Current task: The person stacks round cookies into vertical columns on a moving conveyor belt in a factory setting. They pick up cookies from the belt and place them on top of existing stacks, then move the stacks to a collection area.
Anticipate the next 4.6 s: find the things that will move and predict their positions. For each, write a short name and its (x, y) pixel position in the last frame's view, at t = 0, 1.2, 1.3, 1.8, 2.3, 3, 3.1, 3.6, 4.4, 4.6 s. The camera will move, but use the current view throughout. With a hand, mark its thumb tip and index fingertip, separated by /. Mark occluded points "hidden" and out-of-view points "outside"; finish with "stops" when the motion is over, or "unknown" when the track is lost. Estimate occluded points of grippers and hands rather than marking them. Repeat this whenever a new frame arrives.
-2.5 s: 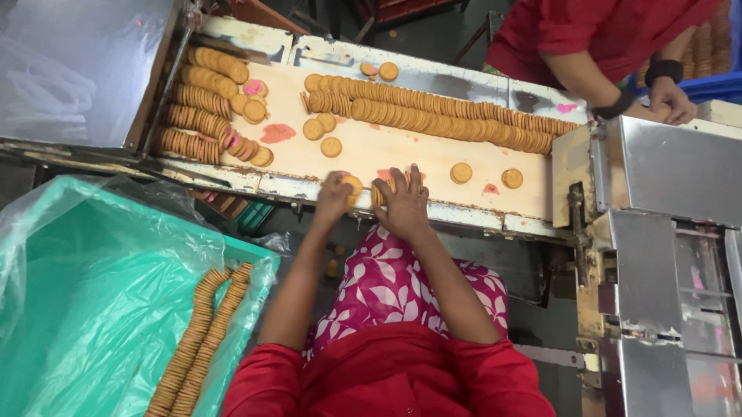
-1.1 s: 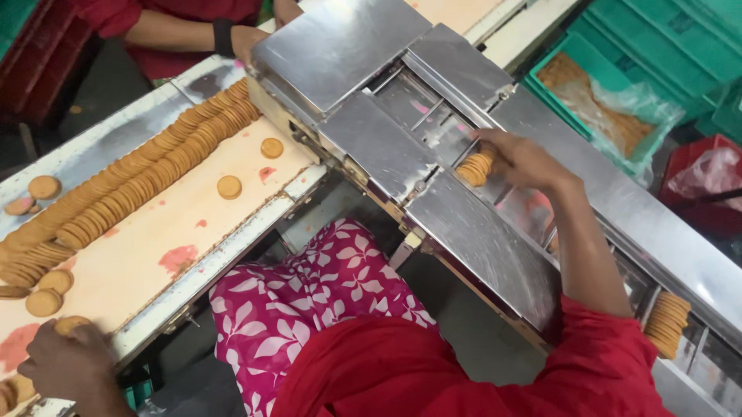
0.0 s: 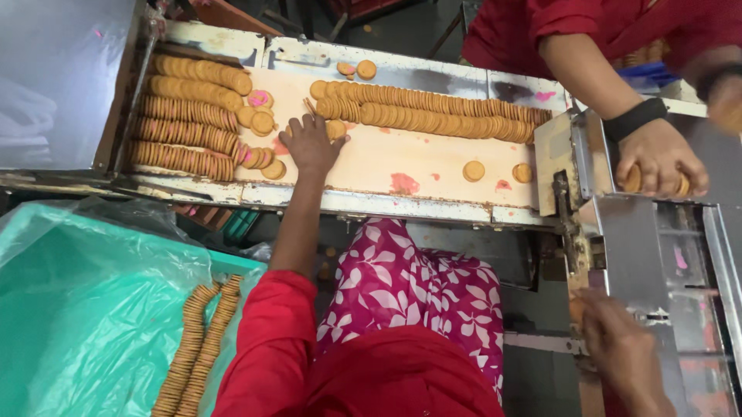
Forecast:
stack of round cookies: (322, 130) (374, 169) (381, 165) (453, 184) outside outside outside hidden hidden hidden
round cookie: (473, 170) (479, 172) (452, 168) hidden hidden hidden hidden hidden hidden hidden
small bunch of cookies: hidden hidden hidden hidden hidden hidden hidden (318, 172) (277, 150) (288, 178)
left hand: (348, 142)/(316, 123) (385, 180)/(385, 162) (389, 179)/(391, 161) (426, 178)/(438, 152) (662, 257)/(707, 238) (644, 389)/(683, 366) (619, 390)/(660, 368) (481, 309)/(501, 280) (304, 162)/(287, 142) (290, 172)/(289, 159)
right hand: (586, 314)/(580, 295) (456, 176)/(473, 166) (436, 174)/(447, 168) (423, 174)/(425, 164) (688, 266)/(700, 248) outside/(741, 342) outside (483, 211)/(473, 203) (329, 158)/(326, 141) (310, 152)/(310, 132)

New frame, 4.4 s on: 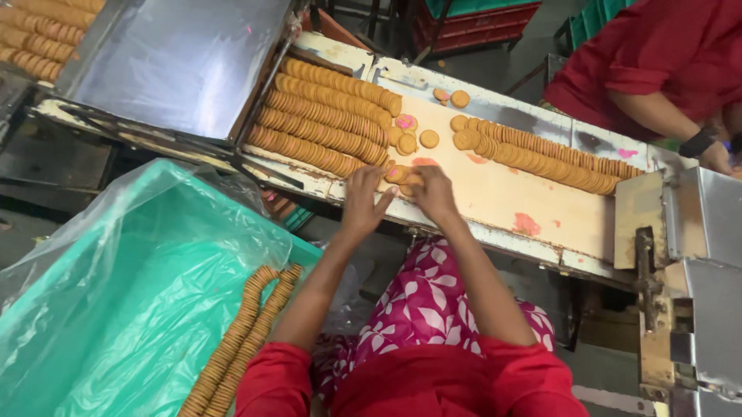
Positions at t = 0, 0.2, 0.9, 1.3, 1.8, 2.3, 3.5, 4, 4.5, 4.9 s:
small bunch of cookies: (377, 176) (376, 202) (374, 238) (386, 223) (377, 194) hidden hidden hidden hidden hidden
handful of cream cookies: (401, 176) (399, 174) (407, 181) (481, 176) stops
stack of round cookies: hidden hidden hidden hidden hidden (352, 166) (444, 193) outside outside outside
stack of round cookies: hidden hidden hidden hidden hidden (302, 149) (364, 187) (466, 183) outside outside
left hand: (396, 190)/(385, 170) (378, 196)/(377, 184) (375, 232)/(375, 223) (380, 217)/(377, 206) (389, 198)/(378, 171) (304, 154)/(308, 141) (382, 204)/(380, 177) (473, 200)/(472, 167) outside outside
right hand: (413, 189)/(413, 172) (401, 181)/(403, 162) (405, 185)/(418, 170) (433, 194)/(438, 176) (403, 201)/(409, 186) (373, 193)/(379, 163) (428, 202)/(437, 172) outside outside outside

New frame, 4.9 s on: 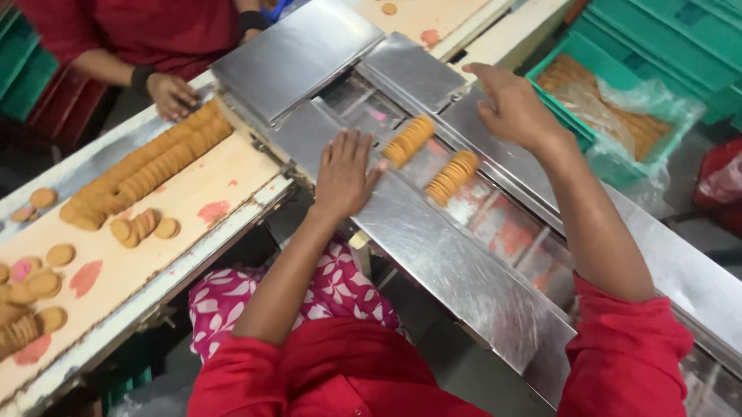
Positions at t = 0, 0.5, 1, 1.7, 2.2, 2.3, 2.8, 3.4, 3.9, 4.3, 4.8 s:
stack of round cookies: hidden outside outside outside (72, 310) (82, 308) (93, 300) (324, 59) (458, 153) (483, 175) (514, 231)
stack of round cookies: hidden outside outside outside (85, 320) (106, 321) (92, 328) (110, 228) (400, 109) (439, 139) (439, 139)
left hand: (383, 166)/(370, 135) (301, 279)/(285, 250) (71, 321)/(10, 326) outside (92, 328)/(44, 312) (109, 326)/(60, 312) (111, 322)/(74, 312) (147, 237)/(121, 210) (408, 136)/(397, 104) (427, 105)/(404, 84) (381, 226)/(371, 189)
right hand: (482, 107)/(466, 68) (233, 188)/(205, 187) (181, 249)/(176, 248) (68, 316)/(35, 290) (121, 312)/(86, 295) (121, 313)/(86, 297) (124, 315)/(95, 294) (344, 88)/(332, 41) (459, 177)/(441, 153) (507, 164)/(485, 131) (430, 127)/(405, 109)

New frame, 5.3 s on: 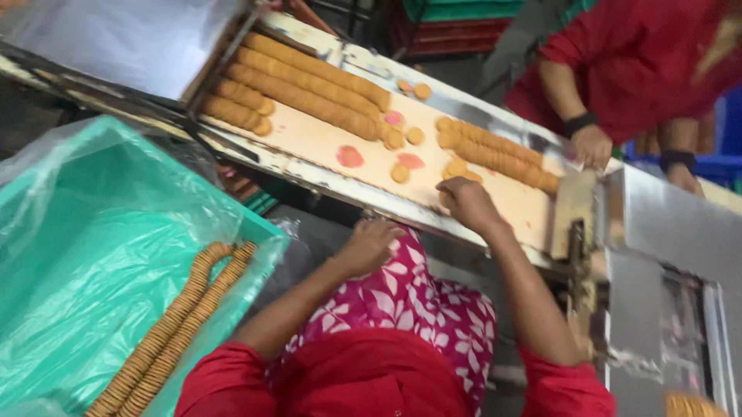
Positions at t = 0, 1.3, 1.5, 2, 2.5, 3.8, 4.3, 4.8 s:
stack of round cookies: (354, 122) (391, 164) (393, 171) (401, 178) (622, 201) outside hidden hidden
stack of round cookies: (304, 101) (340, 150) (344, 158) (348, 165) (386, 168) outside outside hidden
left hand: (393, 258)/(401, 234) (365, 185)/(366, 153) (364, 185)/(368, 156) (366, 187)/(366, 160) (377, 185)/(376, 159) (609, 366)/(637, 342) (436, 284)/(447, 260) (319, 157)/(296, 136)
right hand: (446, 194)/(441, 186) (371, 185)/(378, 155) (364, 181)/(378, 159) (372, 182)/(391, 165) (555, 201)/(583, 177) outside (501, 226)/(491, 216) (444, 203)/(445, 197)

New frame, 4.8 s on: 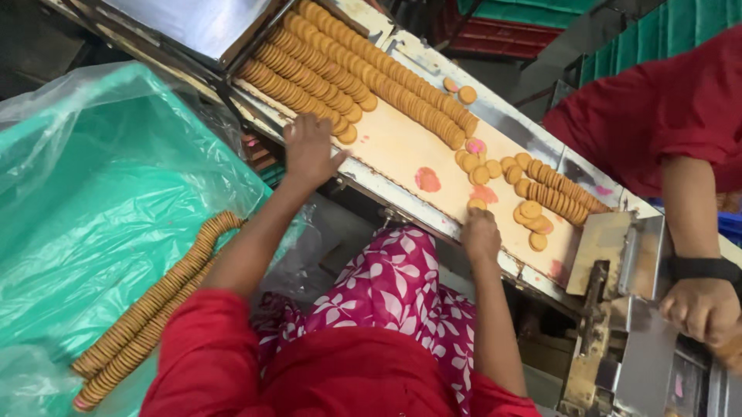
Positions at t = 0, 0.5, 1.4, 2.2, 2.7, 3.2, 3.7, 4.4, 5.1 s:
stack of round cookies: (322, 116) (338, 128) (408, 175) (697, 281) outside outside outside hidden hidden
stack of round cookies: (284, 93) (291, 97) (368, 159) (384, 163) (416, 177) (514, 215) (439, 185) (439, 186) (456, 209)
left hand: (349, 154)/(330, 128) (305, 104)/(303, 82) (371, 174)/(382, 149) (398, 177)/(400, 158) (423, 195)/(429, 176) (531, 248)/(531, 218) (457, 204)/(461, 188) (454, 208)/(460, 189) (466, 232)/(476, 205)
right hand: (468, 221)/(470, 215) (348, 148)/(357, 122) (386, 187)/(402, 162) (651, 285)/(690, 270) outside/(721, 406) outside (530, 225)/(535, 207) (480, 203)/(482, 206) (473, 229)/(476, 215)

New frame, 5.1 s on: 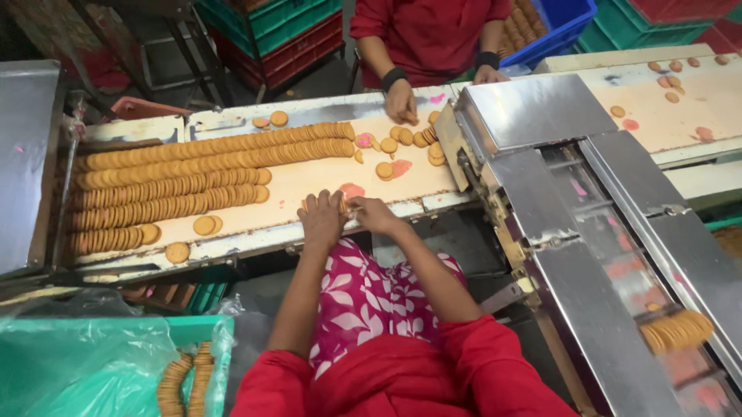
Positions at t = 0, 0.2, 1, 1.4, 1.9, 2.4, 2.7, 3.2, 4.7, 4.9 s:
stack of round cookies: (328, 206) (325, 202) (337, 203) (463, 144) (635, 284) (650, 330) (647, 374) hidden hidden hidden
stack of round cookies: hidden hidden hidden hidden hidden hidden hidden (215, 199) (268, 198) (270, 201)
stack of round cookies: hidden hidden hidden hidden hidden hidden hidden (158, 207) (225, 212) (224, 216)
left hand: (350, 216)/(338, 191) (353, 212)/(340, 188) (350, 216)/(346, 192) (460, 169)/(470, 135) (606, 303)/(635, 261) (488, 318)/(504, 285) (360, 305)/(359, 273) (284, 293)/(283, 273) (259, 223)/(250, 198) (254, 227)/(247, 203)
right hand: (356, 209)/(351, 197) (381, 173)/(379, 157) (354, 199)/(351, 189) (480, 152)/(477, 143) (647, 291)/(640, 268) (679, 333)/(672, 314) (686, 342)/(677, 323) (332, 206)/(329, 204) (267, 223)/(260, 196) (269, 226)/(261, 200)

